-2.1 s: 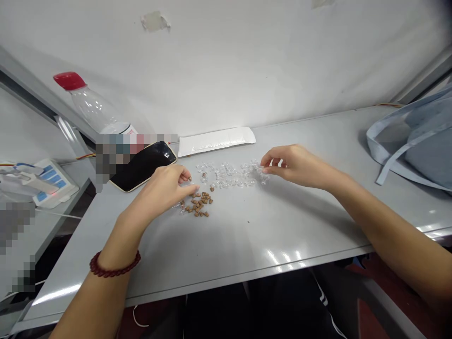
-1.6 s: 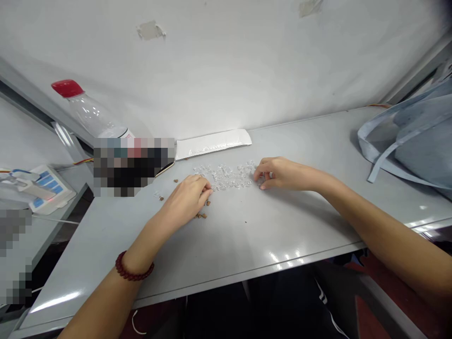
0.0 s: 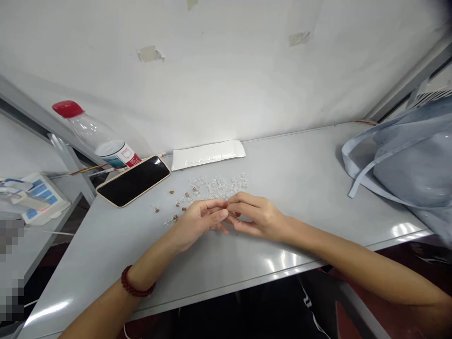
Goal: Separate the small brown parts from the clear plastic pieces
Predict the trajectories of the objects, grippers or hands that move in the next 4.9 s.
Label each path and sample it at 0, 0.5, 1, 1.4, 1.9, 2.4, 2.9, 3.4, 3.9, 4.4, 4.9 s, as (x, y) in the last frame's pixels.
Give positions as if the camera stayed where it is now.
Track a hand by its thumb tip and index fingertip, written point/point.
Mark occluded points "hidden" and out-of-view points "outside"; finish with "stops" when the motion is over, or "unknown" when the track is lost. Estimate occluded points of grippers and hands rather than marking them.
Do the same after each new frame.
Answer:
small clear vial: hidden hidden hidden (237, 198) (223, 207) (224, 208) (215, 203) hidden hidden hidden hidden
left hand: (230, 211)/(237, 210) (204, 188)/(205, 187) (195, 194)/(197, 192) (200, 212)/(202, 223) (220, 206)/(222, 209) (226, 215)/(229, 205) (217, 206)/(216, 200) (200, 192)/(201, 188) unknown
right hand: (232, 218)/(227, 221) (235, 199)/(228, 192) (241, 196)/(235, 194) (241, 200)/(236, 202) (226, 213)/(222, 214) (227, 209)/(224, 211) (230, 199)/(227, 203) (237, 193)/(229, 197) unknown

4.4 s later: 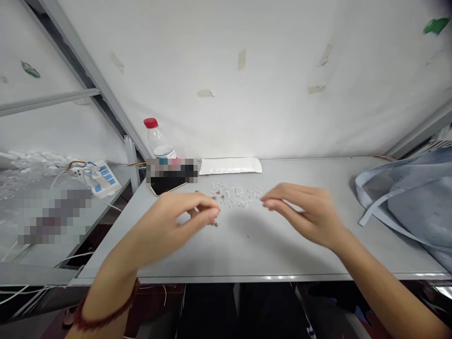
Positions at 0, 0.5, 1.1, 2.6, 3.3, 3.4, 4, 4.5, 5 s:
small clear vial: hidden hidden hidden (260, 223) (245, 210) (245, 209) (240, 211) hidden hidden

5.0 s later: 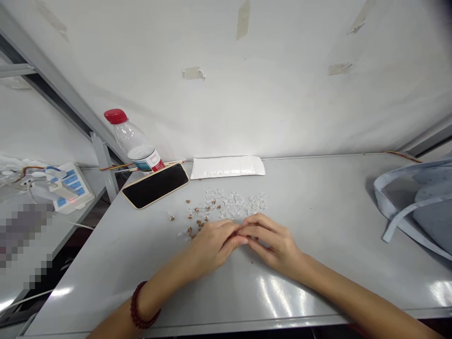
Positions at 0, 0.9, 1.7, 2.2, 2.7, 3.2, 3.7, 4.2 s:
small brown cork: hidden hidden hidden (235, 223) (241, 228) (240, 231) (243, 229) hidden
left hand: (244, 235)/(238, 242) (208, 223)/(206, 234) (232, 226)/(230, 228) (235, 222)/(233, 224) (233, 235)/(241, 226) (238, 233)/(238, 237) (234, 233)/(242, 237) (241, 241)/(247, 238)
right hand: (246, 240)/(238, 237) (241, 230)/(233, 229) (245, 229)/(241, 225) (243, 232)/(242, 229) (242, 234)/(242, 229) (241, 232)/(241, 232) (242, 232)/(240, 227) (242, 237)/(240, 231)

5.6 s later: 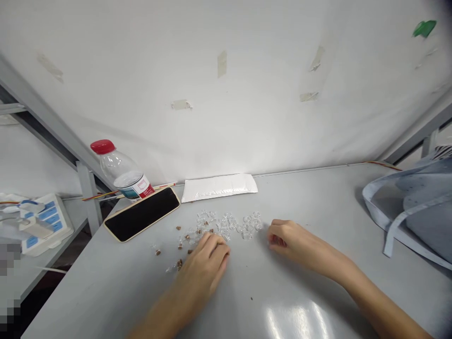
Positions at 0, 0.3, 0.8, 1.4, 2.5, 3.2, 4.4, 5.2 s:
small clear vial: hidden (242, 254) (239, 262) (224, 257) hidden hidden hidden hidden
small clear vial: hidden hidden hidden hidden (239, 243) (237, 254) (229, 262) hidden
small brown cork: hidden hidden hidden hidden (218, 260) (232, 253) (230, 257) hidden
left hand: (224, 254)/(232, 261) (230, 255)/(236, 258) (234, 264)/(243, 262) (223, 259)/(225, 255) (213, 265)/(214, 272) (229, 257)/(233, 259) (228, 267)/(230, 263) (202, 267)/(204, 279)
right hand: (275, 244)/(275, 250) (246, 261)/(241, 260) (238, 264)/(237, 268) (239, 253)/(234, 255) (244, 243)/(239, 240) (241, 253)/(236, 254) (257, 229)/(252, 226) (254, 238)/(252, 240)

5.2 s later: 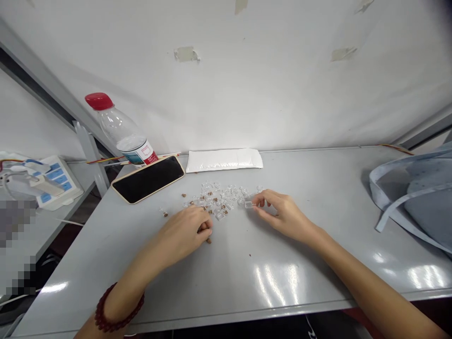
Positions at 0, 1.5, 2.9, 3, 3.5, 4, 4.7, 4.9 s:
small clear vial: (249, 204) (241, 215) (242, 212) (242, 212) (242, 212) hidden hidden hidden
small clear vial: hidden hidden (259, 202) (259, 201) (253, 209) (245, 219) (240, 237) (238, 239)
small brown cork: hidden (229, 223) (238, 210) (238, 210) (238, 210) hidden hidden hidden
small brown cork: hidden hidden hidden hidden hidden (235, 224) (237, 236) hidden
left hand: (207, 228)/(208, 238) (228, 224)/(233, 226) (207, 232)/(209, 238) (209, 233)/(210, 240) (212, 235)/(212, 241) (236, 226)/(234, 227) (245, 248)/(236, 236) (246, 254)/(244, 238)
right hand: (257, 208)/(254, 209) (244, 213)/(240, 214) (259, 204)/(250, 200) (264, 203)/(255, 199) (264, 203)/(260, 209) (252, 225)/(249, 224) (247, 240)/(243, 248) (247, 241)/(241, 250)

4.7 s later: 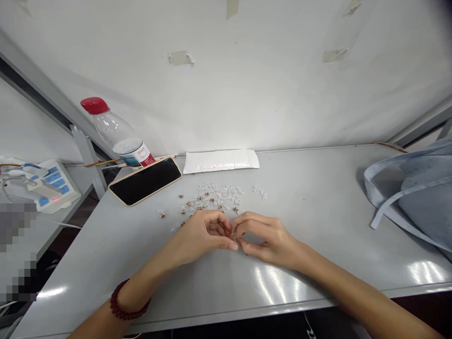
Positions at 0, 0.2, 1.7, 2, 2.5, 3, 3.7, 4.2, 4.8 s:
small clear vial: hidden hidden (263, 192) (262, 195) (241, 211) (235, 222) (233, 226) (241, 216) (245, 215)
small brown cork: hidden hidden hidden hidden hidden (232, 218) (234, 223) (242, 217) (249, 211)
left hand: (240, 247)/(231, 236) (241, 253)/(239, 238) (200, 247)/(204, 246) (201, 242)/(202, 249) (226, 243)/(226, 252) (231, 220)/(233, 223) (237, 230)/(239, 226) (213, 231)/(210, 231) (202, 229)/(203, 240)
right hand: (241, 239)/(238, 247) (241, 240)/(235, 249) (267, 196)/(263, 195) (265, 199)/(262, 196) (245, 214)/(243, 213) (238, 228)/(235, 225) (237, 231)/(238, 223) (242, 213)/(244, 211) (265, 189)/(259, 188)

